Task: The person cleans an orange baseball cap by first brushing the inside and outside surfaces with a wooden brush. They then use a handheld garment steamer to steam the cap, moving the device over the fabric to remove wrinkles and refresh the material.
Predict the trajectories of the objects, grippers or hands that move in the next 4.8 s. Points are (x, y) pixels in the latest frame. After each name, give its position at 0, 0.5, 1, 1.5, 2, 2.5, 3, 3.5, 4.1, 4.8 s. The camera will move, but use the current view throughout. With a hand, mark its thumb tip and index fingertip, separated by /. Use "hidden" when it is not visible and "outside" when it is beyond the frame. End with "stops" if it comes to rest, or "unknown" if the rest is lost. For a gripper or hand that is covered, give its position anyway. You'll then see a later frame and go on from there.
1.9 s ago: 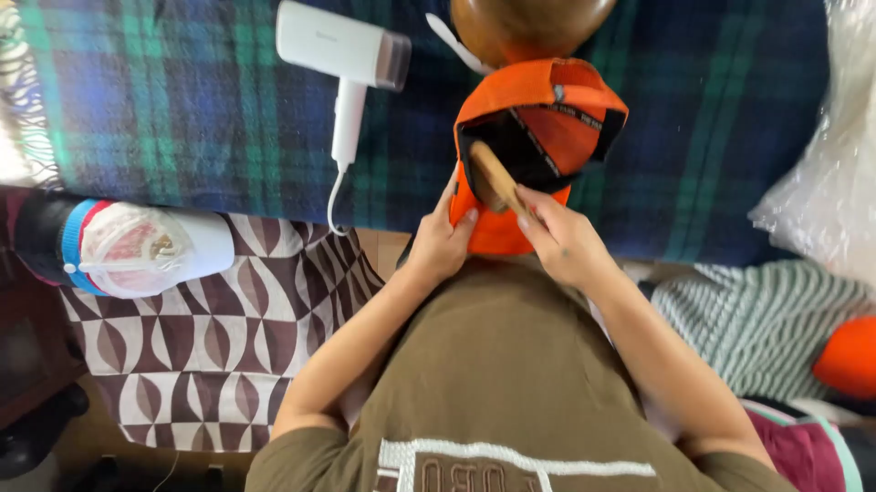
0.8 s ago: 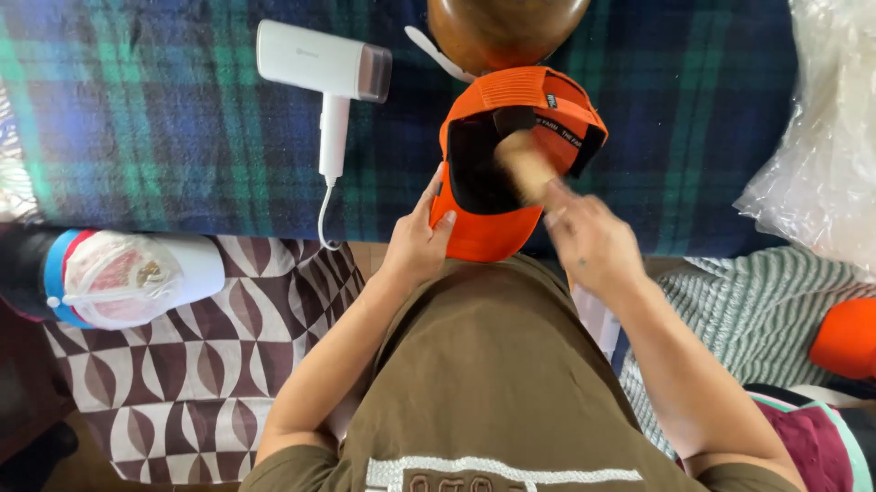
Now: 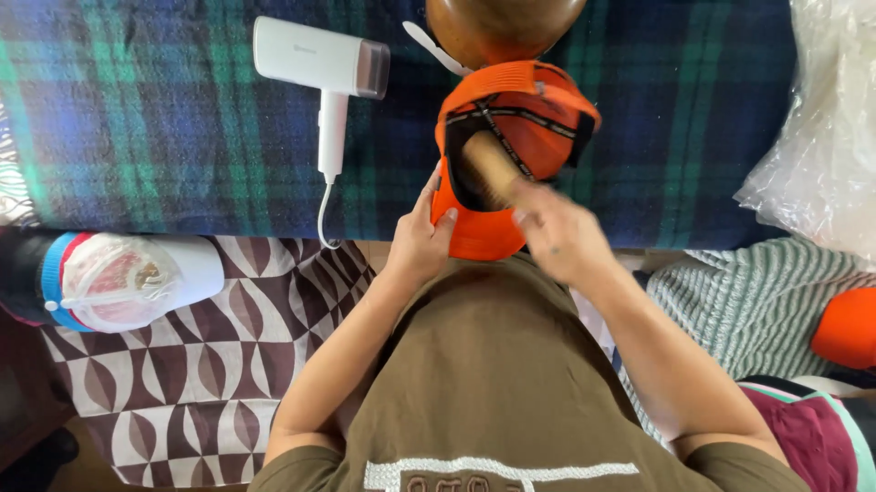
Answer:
orange baseball cap: (509, 150) (472, 158) (489, 188) (481, 119) (472, 119) (506, 144) (493, 155) (515, 127) (461, 136) (514, 177)
wooden brush: (498, 172) (586, 164) (543, 72) (596, 93) (568, 169) (499, 220) (491, 188) (486, 199) (574, 162) (475, 157)
left hand: (457, 209)/(442, 164) (420, 195)/(415, 158) (478, 124)/(465, 113) (424, 138)/(436, 141) (416, 123)/(413, 95) (476, 99)/(483, 107) (468, 112)/(488, 101) (474, 95)/(490, 65) (400, 122)/(394, 90) (457, 213)/(431, 149)
right hand: (520, 214)/(514, 194) (592, 210)/(609, 206) (556, 130)/(594, 126) (580, 162)/(606, 171) (584, 214)/(595, 182) (529, 232)/(505, 211) (536, 225)/(537, 216) (518, 234)/(502, 202) (597, 203)/(607, 175) (485, 200)/(505, 169)

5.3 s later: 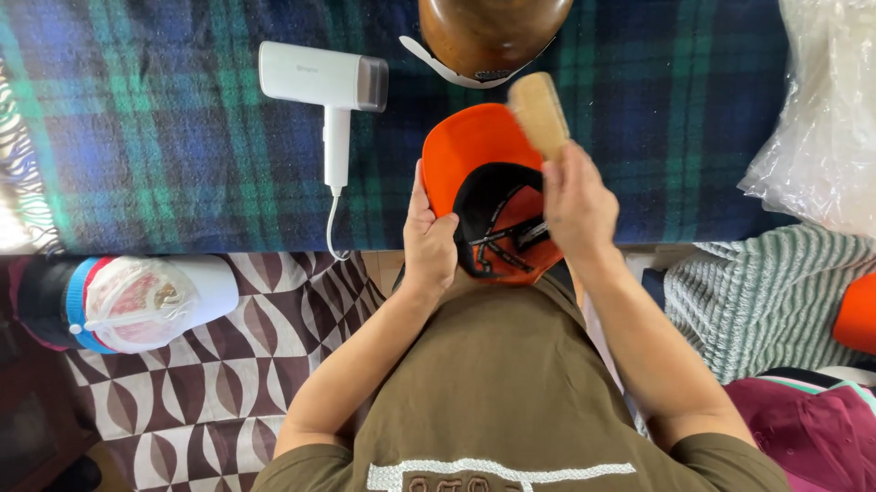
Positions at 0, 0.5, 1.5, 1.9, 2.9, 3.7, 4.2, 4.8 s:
orange baseball cap: (493, 191) (483, 164) (499, 133) (496, 138) (467, 132) (492, 191) (507, 175) (503, 170)
wooden brush: (543, 123) (571, 149) (490, 213) (503, 198) (541, 159) (490, 144) (505, 184) (544, 159)
left hand: (451, 222)/(421, 162) (422, 191)/(398, 138) (436, 156)/(422, 118) (434, 164)/(425, 131) (407, 175)/(382, 145) (445, 223)/(439, 199) (449, 221)/(442, 192) (439, 220)/(433, 195)
right hand: (547, 164)/(565, 142) (587, 193)/(601, 173) (522, 241)/(521, 223) (529, 230)/(533, 207) (553, 191)/(566, 179) (493, 170)/(521, 168) (526, 215)/(530, 208) (553, 196)/(567, 197)

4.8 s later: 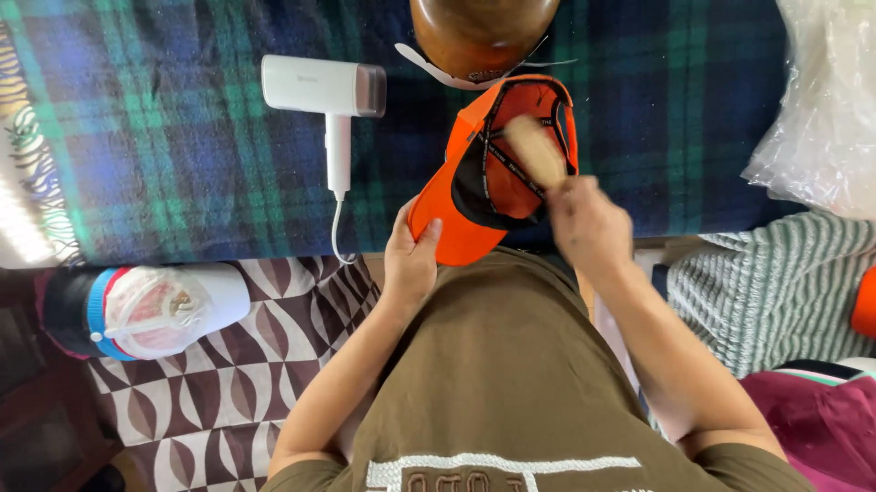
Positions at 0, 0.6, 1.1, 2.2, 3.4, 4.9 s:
orange baseball cap: (498, 167) (492, 157) (479, 183) (482, 174) (492, 187) (495, 189)
wooden brush: (541, 156) (613, 143) (647, 140) (583, 129) stops
left hand: (437, 218)/(431, 194) (440, 237)/(456, 212) (409, 231)/(404, 212) (462, 255)/(440, 227) (509, 121)/(514, 131) (538, 125)/(532, 136)
right hand: (551, 192)/(565, 193) (596, 194)/(575, 193) (620, 170)/(606, 162) (538, 185)/(531, 179) (542, 152)/(539, 142) (540, 157)/(561, 170)

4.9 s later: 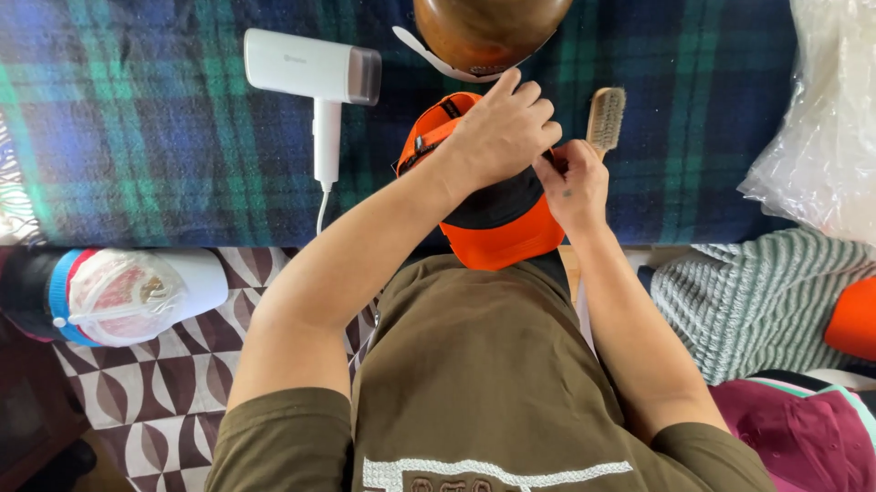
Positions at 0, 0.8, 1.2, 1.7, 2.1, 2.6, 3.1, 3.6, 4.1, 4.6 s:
orange baseball cap: (490, 189) (479, 181) (474, 185) (453, 182) (493, 188) (485, 174) (485, 174) (495, 170) (508, 167) (506, 169)
black-and-white patterned strip with white back: (457, 75) (457, 75) (457, 75) (462, 79) (530, 109) (493, 150) (456, 218) (476, 164) (497, 164) (549, 157)
left hand: (541, 126)/(534, 138) (529, 99)/(523, 121) (520, 103)/(519, 123) (427, 118)/(428, 121) (504, 100)/(507, 118) (510, 263)/(484, 189) (421, 220)/(419, 215) (432, 172)/(438, 164) (461, 164)/(470, 159) (462, 163)/(464, 162)
right hand: (539, 158)/(560, 173) (525, 165)/(554, 189) (528, 148)/(555, 179) (543, 78)/(552, 43) (594, 134)/(615, 130) (493, 304)/(507, 304) (495, 214)/(469, 185) (514, 188)/(488, 141) (504, 157)/(492, 143) (474, 175)/(470, 131)

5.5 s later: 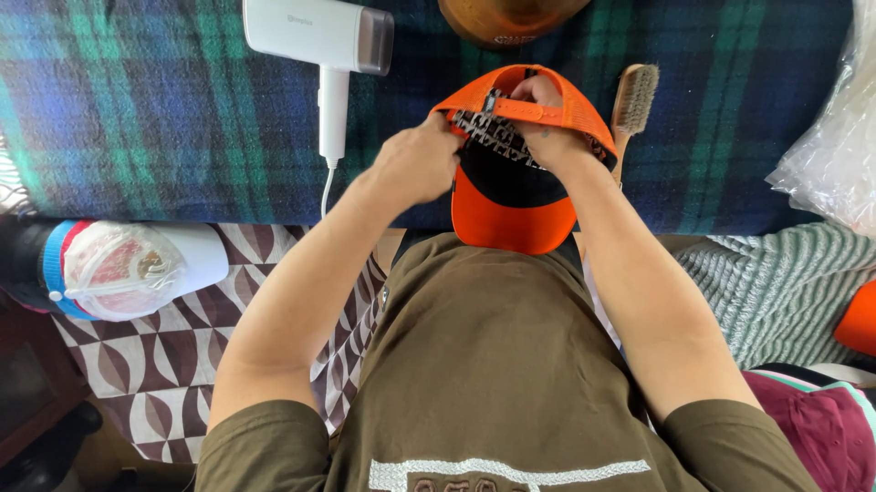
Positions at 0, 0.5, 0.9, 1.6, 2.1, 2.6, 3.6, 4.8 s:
black-and-white patterned strip with white back: (501, 138) (491, 140) (492, 138) (579, 148) (503, 159) (498, 160) (542, 152) (550, 160)
left hand: (459, 155)/(455, 158) (456, 180)/(459, 181) (463, 181)/(472, 166) (469, 165)/(474, 174) (464, 162)/(468, 166) (458, 152)/(455, 154) (509, 153)/(521, 135) (500, 180)/(515, 165)
right hand: (510, 110)/(511, 103) (490, 112)/(508, 110) (491, 115)/(499, 102) (482, 147)/(485, 127) (508, 170)/(492, 133) (487, 172)/(480, 143) (567, 180)/(570, 189) (594, 173)/(601, 158)

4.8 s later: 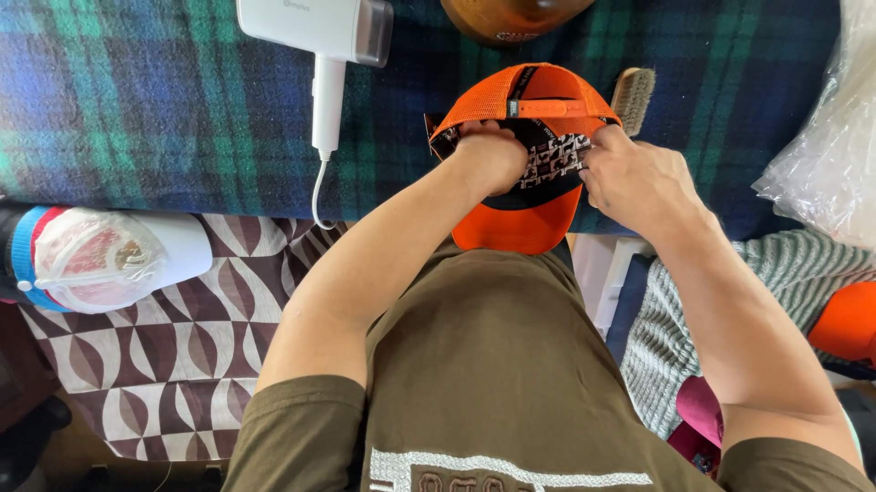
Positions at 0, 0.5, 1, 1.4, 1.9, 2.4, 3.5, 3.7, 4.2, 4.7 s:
orange baseball cap: (523, 153) (517, 150) (518, 150) (519, 153) (516, 155) (515, 153) (502, 154) (507, 150) stops
black-and-white patterned strip with white back: (545, 161) (526, 165) (515, 169) (512, 166) (509, 171) (512, 171) (504, 173) (518, 166) (499, 165) (501, 162)
left hand: (495, 179)/(510, 164) (473, 184)/(477, 190) (467, 178)/(472, 187) (467, 183)/(478, 195) (471, 179)/(478, 181) (484, 161)/(482, 166) (482, 148)/(477, 146) (489, 151)/(484, 157) (442, 168)/(425, 168) (441, 159)/(427, 156)
right hand: (589, 176)/(596, 161) (567, 174)/(566, 170) (542, 184)/(542, 179) (527, 173)/(532, 160) (517, 169)/(541, 177) (528, 185)/(543, 184) (532, 168)/(540, 166) (579, 136)/(560, 128) (578, 153)/(587, 154) (574, 135)/(571, 154)

